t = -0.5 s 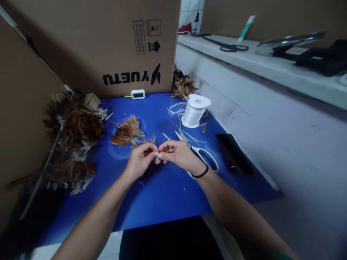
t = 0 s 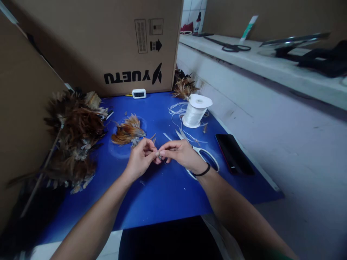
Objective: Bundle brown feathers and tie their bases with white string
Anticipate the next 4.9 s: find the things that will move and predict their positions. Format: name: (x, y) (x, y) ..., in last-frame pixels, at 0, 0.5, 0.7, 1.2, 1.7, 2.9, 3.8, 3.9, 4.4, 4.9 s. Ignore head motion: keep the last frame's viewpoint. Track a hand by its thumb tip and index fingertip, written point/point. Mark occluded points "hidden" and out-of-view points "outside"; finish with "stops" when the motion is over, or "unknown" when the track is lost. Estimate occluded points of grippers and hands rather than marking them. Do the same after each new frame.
small bunch of brown feathers: (159, 155) (161, 157) (162, 158) (161, 157) (164, 162) (162, 155) (158, 153) stops
left hand: (161, 152)/(154, 148) (163, 156)/(160, 156) (164, 156)/(161, 157) (162, 154)/(159, 154) (165, 159)/(162, 160) (163, 153)/(158, 152) (159, 151)/(155, 151) stops
right hand: (159, 153)/(158, 152) (160, 153)/(162, 156) (160, 154)/(163, 157) (161, 151)/(160, 148) (164, 158)/(163, 158) (162, 152)/(162, 153) (159, 152)/(158, 147) (159, 152)/(157, 148) (160, 151)/(158, 152) (160, 151)/(158, 153)

